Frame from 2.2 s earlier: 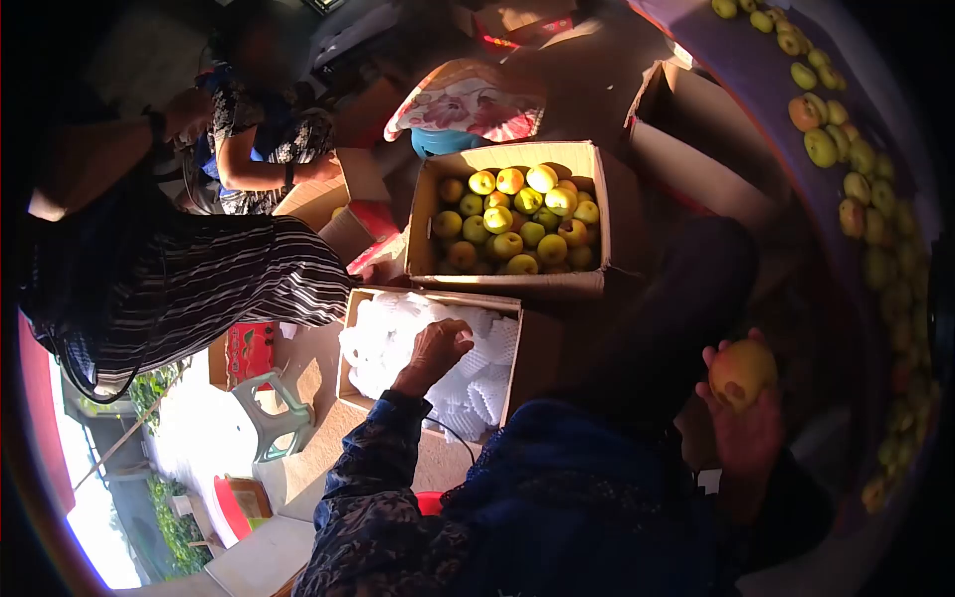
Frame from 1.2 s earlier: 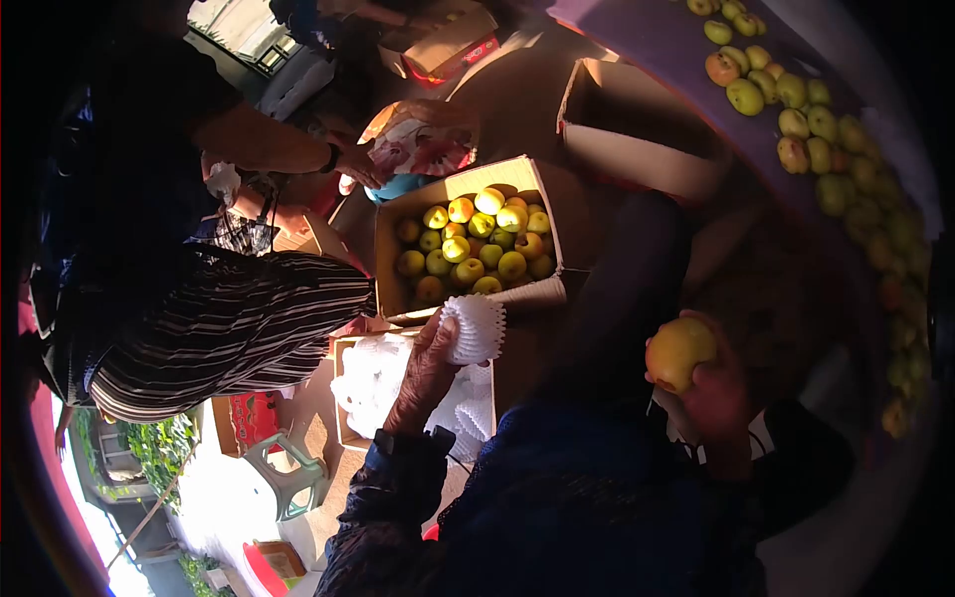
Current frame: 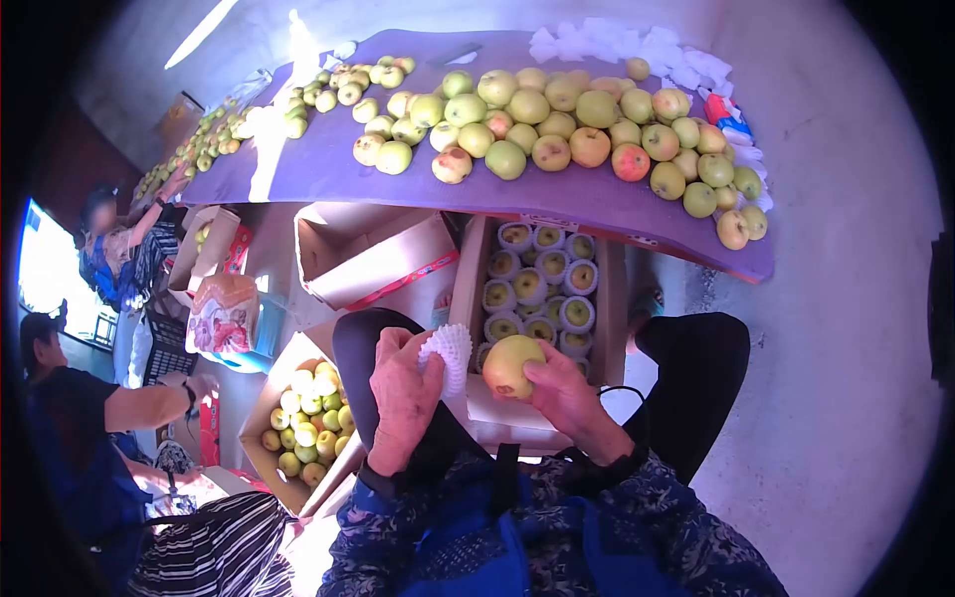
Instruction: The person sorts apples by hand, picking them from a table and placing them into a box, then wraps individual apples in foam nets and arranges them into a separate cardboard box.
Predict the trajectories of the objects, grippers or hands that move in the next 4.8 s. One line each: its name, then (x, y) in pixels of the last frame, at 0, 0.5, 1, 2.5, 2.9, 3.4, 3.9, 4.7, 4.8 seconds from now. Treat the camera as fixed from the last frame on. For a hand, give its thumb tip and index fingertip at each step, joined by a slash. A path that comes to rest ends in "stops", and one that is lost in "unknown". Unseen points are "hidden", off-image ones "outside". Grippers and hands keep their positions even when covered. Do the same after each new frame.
large yellow apple with red blush: (515, 367) (514, 362) (524, 360) (540, 355) (519, 383) (512, 391) (517, 372) stops
white foam net: (446, 358) (456, 375) (466, 364) (487, 376) (480, 379) (495, 356) (494, 358) (506, 356) (507, 357)
left hand: (428, 364)/(431, 334) (435, 372)/(451, 349) (460, 361)/(449, 357) (476, 373)/(469, 359) (485, 376)/(474, 367) (488, 367)/(473, 362) (485, 365)/(476, 369) (489, 376)/(483, 372) (498, 379)/(485, 366)
right hand: (527, 365)/(510, 343) (528, 358)/(512, 334) (545, 364)/(520, 331) (560, 369)/(539, 324) (517, 416)/(518, 355) (516, 418)/(508, 358) (509, 395)/(521, 352) stops

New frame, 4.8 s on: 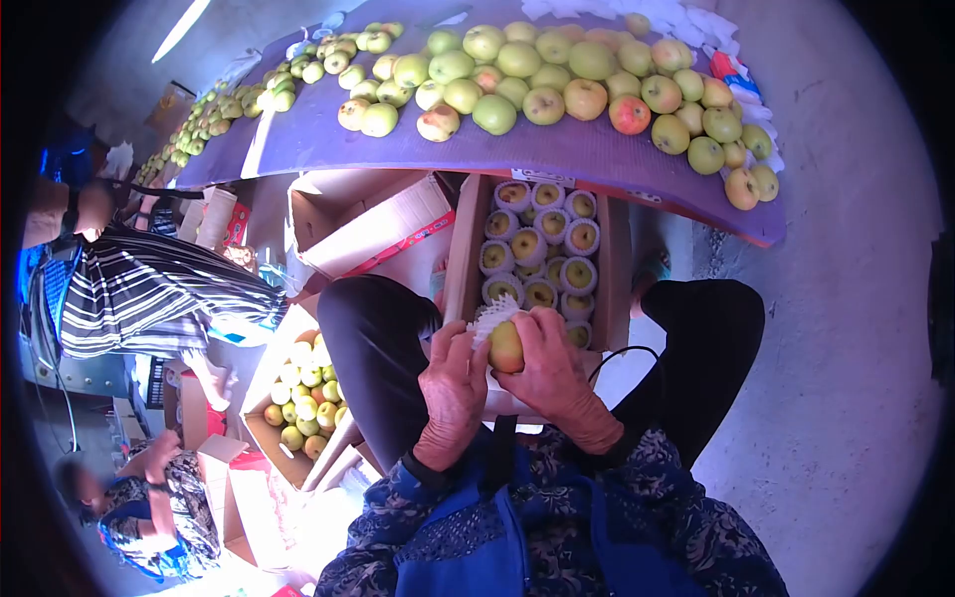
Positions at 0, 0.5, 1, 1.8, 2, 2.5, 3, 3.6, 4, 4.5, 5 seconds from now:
large yellow apple with red blush: (509, 345) (487, 351) (475, 353) (488, 341) (479, 349) (488, 350) (480, 352) (479, 340) (463, 343) (460, 346) (484, 331)
white foam net: (495, 321) (483, 329) (470, 329) (474, 329) (468, 339) (474, 336) (466, 341) (465, 330) (448, 333) (444, 337) (469, 322)
left hand: (486, 345)/(473, 332) (488, 362)/(462, 317) (470, 365)/(455, 315) (480, 366)/(449, 312) (487, 375)/(451, 316) (487, 383)/(461, 315) (486, 384)/(448, 313) (479, 376)/(435, 311) (470, 370)/(432, 306) (445, 373)/(435, 312) (474, 361)/(444, 307)
right hand: (500, 369)/(515, 316) (496, 378)/(507, 312) (509, 339)/(502, 330) (523, 331)/(527, 316) (515, 345)/(503, 327) (512, 338)/(512, 318) (501, 346)/(512, 313) (509, 352)/(515, 329) (480, 367)/(497, 342) (464, 371)/(484, 327) (490, 351)/(493, 316)

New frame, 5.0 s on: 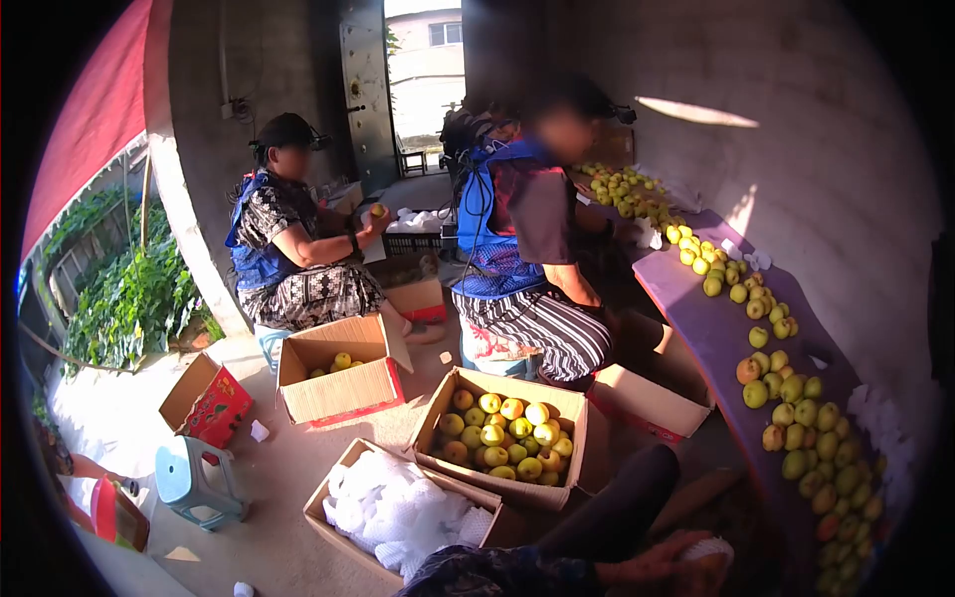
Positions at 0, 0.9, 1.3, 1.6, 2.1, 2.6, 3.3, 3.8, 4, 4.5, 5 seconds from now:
large yellow apple with red blush: (704, 561) (690, 564) (682, 556) (678, 558) (668, 581) (670, 573) (709, 563) (688, 569) stops
white foam net: (706, 551) (698, 558) (684, 554) (681, 557) (676, 576) (676, 568) (709, 563) (688, 569) stops
left hand: (692, 569)/(710, 533) (693, 570)/(695, 551) (688, 556)/(689, 543) (686, 559)/(683, 542) (669, 588)/(678, 566) (673, 579)/(677, 553) (694, 516)/(696, 516) (699, 519)/(700, 520) (699, 524)/(700, 523) (700, 532)/(700, 531) (685, 575)/(685, 570)
right hand: (692, 572)/(706, 559) (680, 578)/(703, 554) (683, 575)/(695, 564) (683, 576)/(692, 566) (658, 592)/(682, 564) (661, 579)/(684, 559) (706, 562)/(721, 559) (686, 567)/(701, 568) (686, 564)/(698, 568) (686, 565)/(697, 573) (686, 563)/(692, 567)

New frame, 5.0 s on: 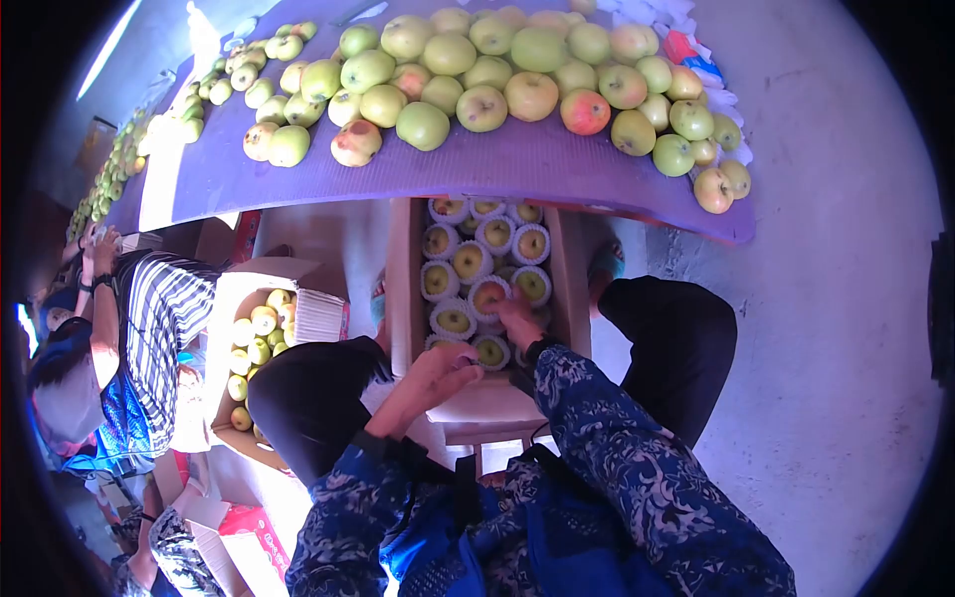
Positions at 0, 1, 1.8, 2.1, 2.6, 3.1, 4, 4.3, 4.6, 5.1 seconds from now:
white foam net: hidden hidden hidden hidden hidden hidden hidden hidden (281, 541) (411, 370)
left hand: (478, 374)/(475, 359) (468, 357)/(461, 326) (477, 354)/(471, 327) (290, 415)/(253, 363) (307, 553)/(307, 552) (337, 556)/(320, 555) (332, 565)/(318, 558) (325, 564)/(323, 555) (258, 545)/(255, 527) (380, 398)/(382, 368)
right hand: (484, 306)/(498, 290) (484, 306)/(507, 281) (495, 308)/(516, 280) (502, 300)/(518, 275) (435, 320)/(427, 299) (390, 406)/(377, 386) (411, 410)/(397, 395) (413, 408)/(399, 389) (395, 430)/(375, 411) (418, 423)/(423, 352)

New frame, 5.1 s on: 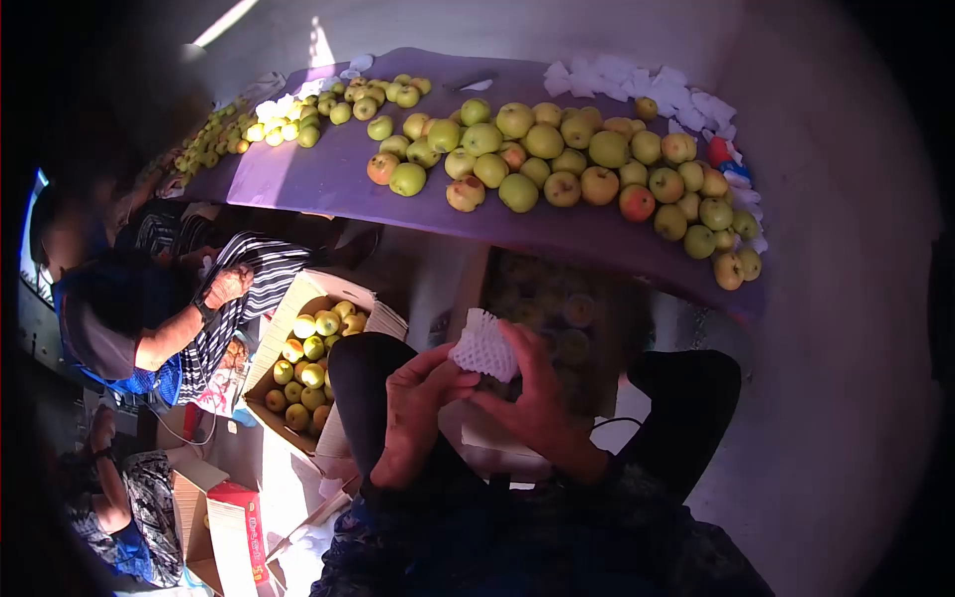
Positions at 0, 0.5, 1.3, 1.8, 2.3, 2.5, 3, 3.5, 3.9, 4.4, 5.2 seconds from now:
white foam net: (485, 346) (500, 367) (498, 374) (504, 377) (502, 397) (510, 398) (514, 383) (510, 378) (520, 411) (505, 411) (499, 397)
pale yellow apple: (728, 270) (728, 270) (728, 270) (728, 270) (728, 270) (728, 270) (725, 266) (560, 370) (530, 396) (522, 403) (510, 410)
left hand: (454, 365)/(459, 347) (480, 380)/(463, 348) (486, 375)/(492, 359) (487, 379)/(498, 365) (494, 386)/(492, 369) (500, 385)/(497, 365) (505, 371)/(491, 361) (514, 366)/(503, 355) (509, 380)/(508, 376) (496, 386)/(502, 389) (513, 416)/(498, 383)
right hand: (479, 390)/(503, 326) (513, 369)/(517, 343) (514, 377)/(514, 364) (512, 381)/(519, 369) (662, 292)/(694, 260) (721, 274)/(757, 259) (714, 271)/(742, 264) (556, 407)/(574, 344) (530, 428)/(535, 370) (522, 432)/(528, 381) (518, 435)/(511, 387)

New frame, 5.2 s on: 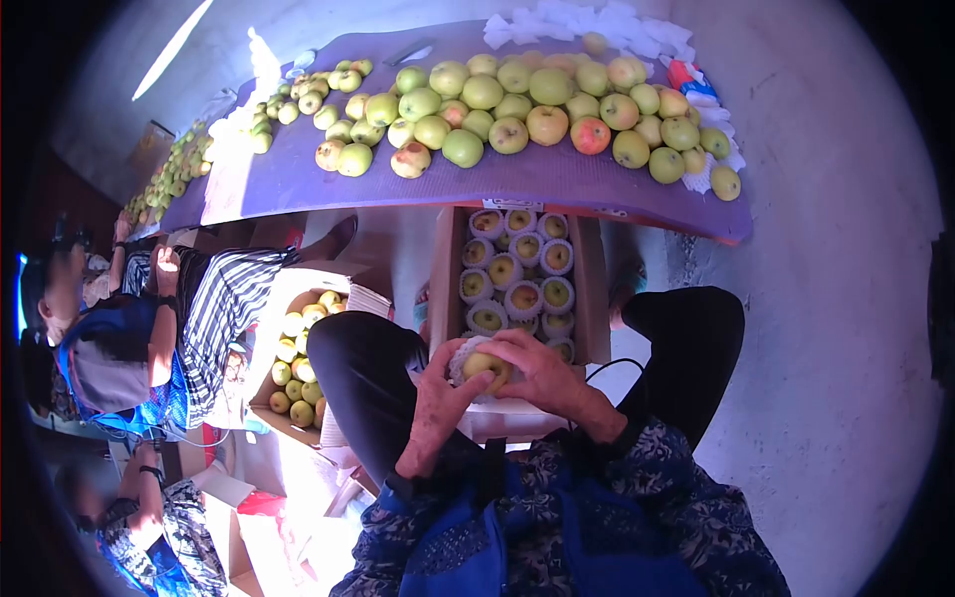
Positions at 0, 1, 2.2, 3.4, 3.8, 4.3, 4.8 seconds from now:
white foam net: (472, 358) (473, 366) (495, 359) (487, 349) (465, 374) (453, 370) (464, 366)
pale yellow apple: (485, 370) (473, 364) (492, 356) (483, 354) (447, 372) stops
left hand: (489, 376)/(470, 343) (469, 370)/(458, 338) (458, 361)/(456, 352) (496, 381)/(453, 334) (475, 386)/(448, 340) (445, 386)/(436, 338) (470, 382)/(435, 348)
right hand: (499, 395)/(482, 346) (512, 382)/(505, 328) (462, 376)/(456, 324) (466, 375)/(461, 326) (460, 404)/(457, 341) (512, 376)/(517, 315) (469, 399)/(479, 347)

